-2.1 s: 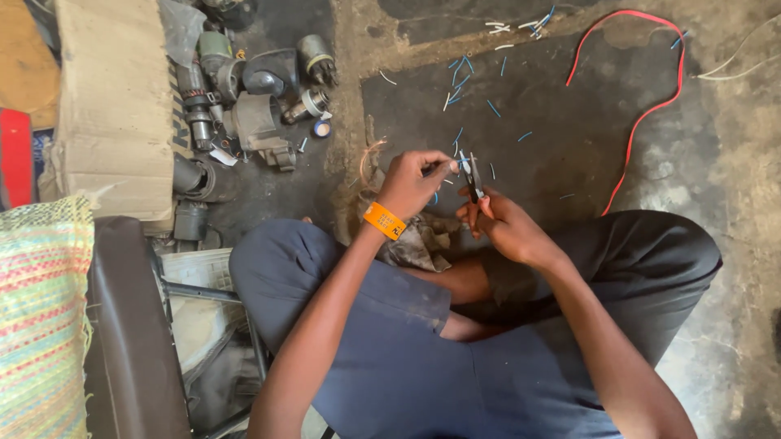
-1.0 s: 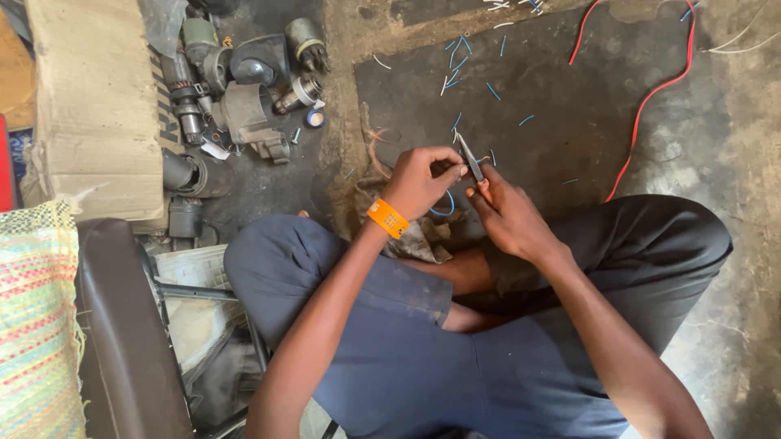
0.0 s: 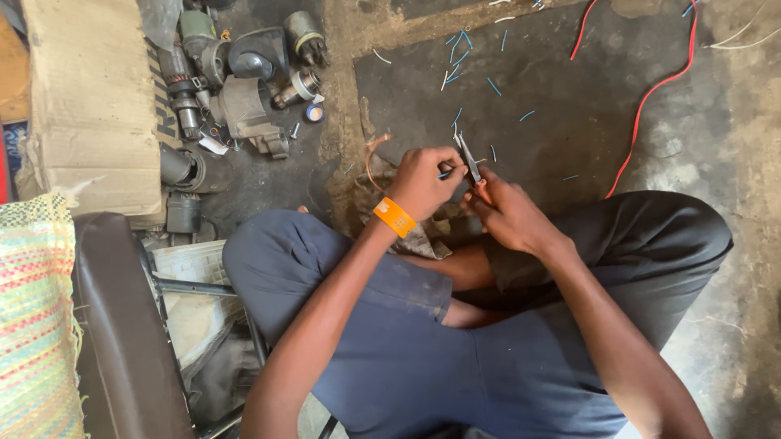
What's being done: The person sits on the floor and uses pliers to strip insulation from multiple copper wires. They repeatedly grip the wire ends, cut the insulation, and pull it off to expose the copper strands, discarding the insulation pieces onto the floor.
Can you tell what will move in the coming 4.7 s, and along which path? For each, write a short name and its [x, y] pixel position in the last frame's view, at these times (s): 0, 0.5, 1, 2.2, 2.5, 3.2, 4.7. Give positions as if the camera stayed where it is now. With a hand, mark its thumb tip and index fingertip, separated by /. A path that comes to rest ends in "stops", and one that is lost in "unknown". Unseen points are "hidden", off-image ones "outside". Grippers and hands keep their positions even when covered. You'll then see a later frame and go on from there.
red-handled needle-nose pliers: [476, 176] [561, 129] [585, 130] [489, 168] [493, 164] [496, 162] [504, 153]
blue insulated copper wire: [443, 177] [474, 159] [497, 142] [470, 150] [482, 165] [476, 160] [466, 151]
left hand: [462, 168]/[460, 168] [472, 175]/[468, 175] [418, 172]/[404, 128] [468, 153]/[466, 150] [484, 165]/[472, 159] [491, 168]/[483, 164] [489, 161]/[471, 156]
right hand: [469, 198]/[471, 176] [538, 143]/[534, 138] [558, 139]/[556, 138] [479, 180]/[486, 194] [487, 184]/[488, 188] [488, 179]/[485, 185] [494, 171]/[490, 167]

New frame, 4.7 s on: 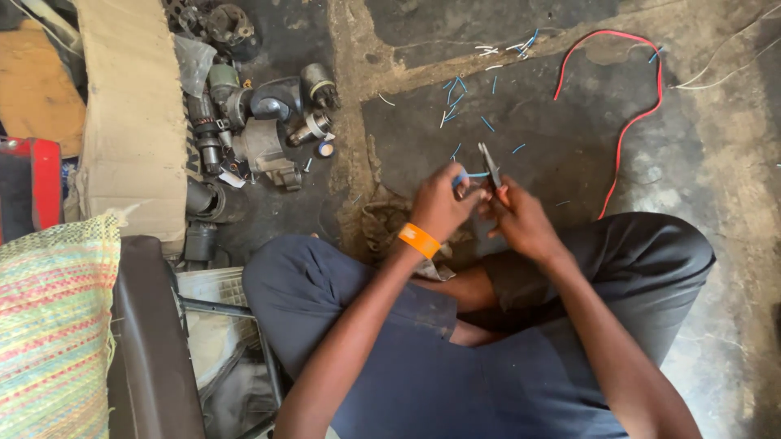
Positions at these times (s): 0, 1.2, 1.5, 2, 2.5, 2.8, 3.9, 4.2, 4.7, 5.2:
red-handled needle-nose pliers: [497, 180] [501, 177] [490, 186] [483, 190] [510, 170] [492, 180] [488, 187] [491, 187] [495, 186] [502, 184]
blue insulated copper wire: [461, 180] [471, 204] [454, 195] [465, 204] [453, 181] [460, 211] [472, 187] [476, 188] [481, 187] [487, 188]
left hand: [483, 188]/[466, 184] [483, 184]/[472, 154] [475, 187]/[473, 180] [470, 189]/[469, 189] [452, 190]/[463, 191] [449, 174]/[470, 174] [484, 194]/[472, 191] [487, 193]/[480, 190] [491, 194]/[481, 193] [495, 191]/[473, 199]
right hand: [488, 197]/[485, 194] [497, 192]/[504, 187] [484, 199]/[486, 192] [477, 205]/[484, 199] [500, 188]/[497, 184] [482, 203]/[480, 185] [487, 211]/[483, 204] [486, 203]/[483, 204] [490, 204]/[488, 203] [494, 200]/[490, 197]

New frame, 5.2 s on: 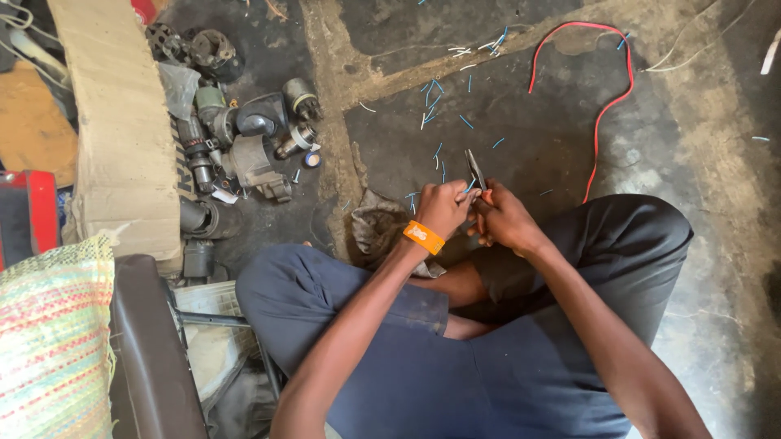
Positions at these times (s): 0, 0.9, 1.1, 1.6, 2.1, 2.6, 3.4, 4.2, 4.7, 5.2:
red-handled needle-nose pliers: [482, 184] [494, 180] [475, 185] [475, 178] [508, 160] [473, 184] [466, 186] [485, 170] [452, 199] [467, 191]
blue insulated copper wire: [467, 189] [432, 162] [448, 173] [450, 180] [435, 147] [401, 194] [435, 193] [461, 187] [440, 160] [455, 189]
left hand: [475, 191]/[455, 200] [431, 163]/[442, 171] [447, 175]/[455, 186] [442, 171]/[456, 174] [399, 177]/[385, 153] [455, 181]/[453, 177] [455, 185]/[452, 185] [458, 193]/[471, 200] [442, 182]/[442, 156] [462, 193]/[453, 189]
right hand: [475, 200]/[472, 197] [488, 201]/[482, 193] [471, 201]/[472, 193] [475, 192]/[480, 185] [497, 176]/[501, 175] [464, 196]/[477, 193] [461, 201]/[470, 196] [474, 191]/[478, 196] [448, 203]/[448, 220] [467, 217]/[465, 203]

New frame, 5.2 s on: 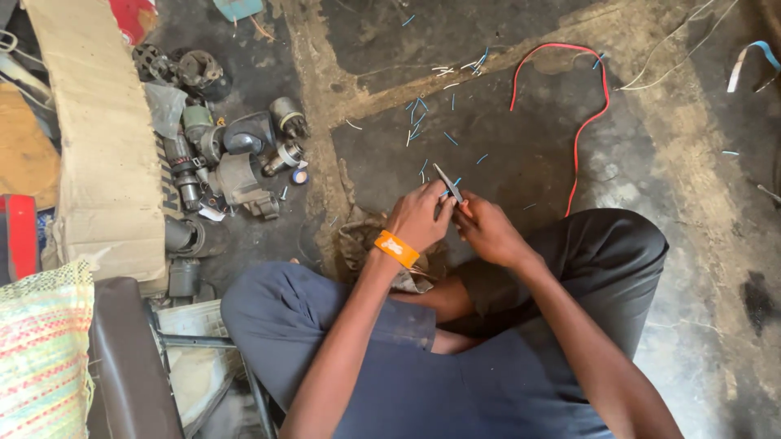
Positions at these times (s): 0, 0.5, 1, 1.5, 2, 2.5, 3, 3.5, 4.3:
red-handled needle-nose pliers: [458, 196] [459, 194] [460, 192] [461, 193] [468, 188] [468, 190] [433, 238] [457, 201] [453, 201]
blue insulated copper wire: [445, 195] [446, 196] [444, 197] [445, 198] [438, 202] [417, 187] [405, 176] [412, 179] [418, 184]
left hand: [452, 199]/[444, 195] [458, 203]/[451, 200] [458, 203]/[439, 205] [459, 201]/[433, 209] [459, 196]/[425, 212] [436, 178]/[405, 205] [403, 178]/[412, 187] [415, 183]/[423, 173] [427, 187]/[427, 173]
right hand: [458, 223]/[456, 208] [456, 214]/[457, 218] [457, 211]/[455, 216] [458, 211]/[457, 217] [460, 204]/[458, 215] [464, 203]/[457, 196] [441, 248]/[432, 235] [461, 214]/[467, 210] [454, 217]/[456, 212]

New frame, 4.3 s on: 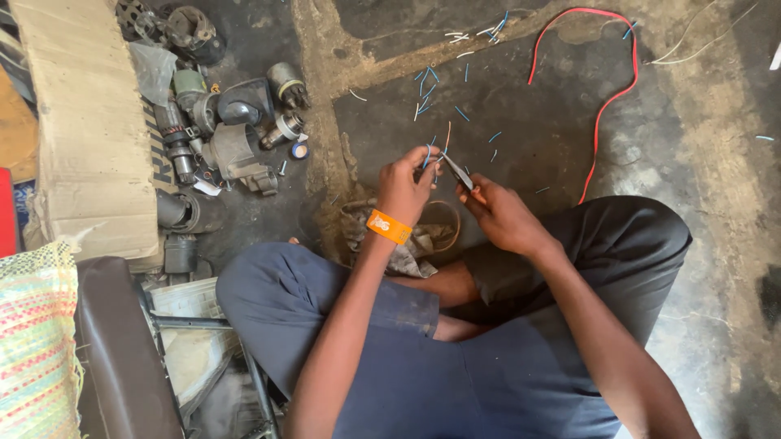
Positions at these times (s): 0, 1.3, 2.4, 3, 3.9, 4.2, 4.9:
red-handled needle-nose pliers: [467, 183] [511, 151] [484, 164] [465, 204] [466, 299] stops
blue insulated copper wire: [427, 161] [437, 170] [431, 176] [376, 171] [358, 146] [362, 171] [401, 130]
left hand: [436, 165]/[437, 150] [422, 179]/[429, 175] [234, 120]/[242, 116] [369, 152]/[380, 150] [297, 131]/[304, 129] [308, 135]/[319, 132] [389, 148]/[384, 142]
right hand: [463, 199]/[465, 193] [494, 165]/[491, 166] [473, 183]/[476, 179] [472, 225]/[473, 211] [614, 234]/[658, 221] [617, 200]/[633, 207] [641, 257]/[673, 227]

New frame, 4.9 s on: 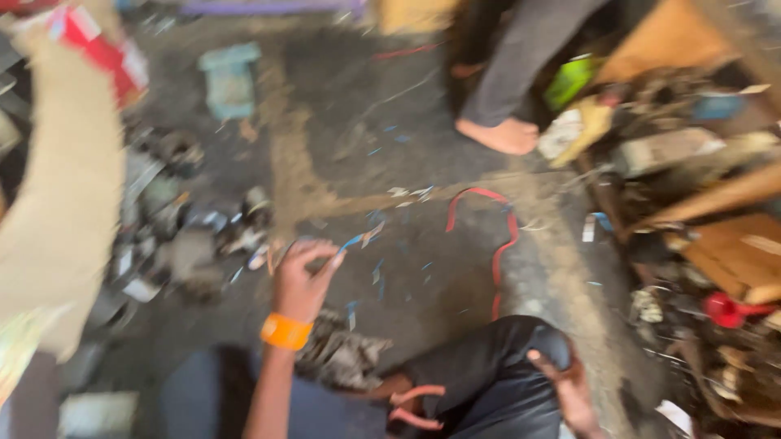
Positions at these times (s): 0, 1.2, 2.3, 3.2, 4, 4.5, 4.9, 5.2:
red-handled needle-nose pliers: [405, 402] [397, 383] [394, 290] [398, 288] [396, 291] [412, 284] [390, 302] [387, 307]
blue insulated copper wire: [350, 241] [358, 257] [384, 283] [381, 288] [378, 291] [394, 284] [381, 285] [378, 267]
left hand: [339, 255]/[336, 250] [368, 262]/[368, 263] [384, 285]/[381, 286] [389, 288]/[386, 287] [387, 289]/[382, 288] [391, 289]/[388, 291] [381, 272]/[391, 272] [377, 282]/[378, 267]
right hand: [534, 355]/[551, 330] [424, 393]/[404, 382] [395, 311]/[397, 285] [397, 309]/[395, 310] [395, 313]/[393, 307] [408, 298]/[408, 306] [391, 313]/[388, 314] [387, 310]/[382, 315]

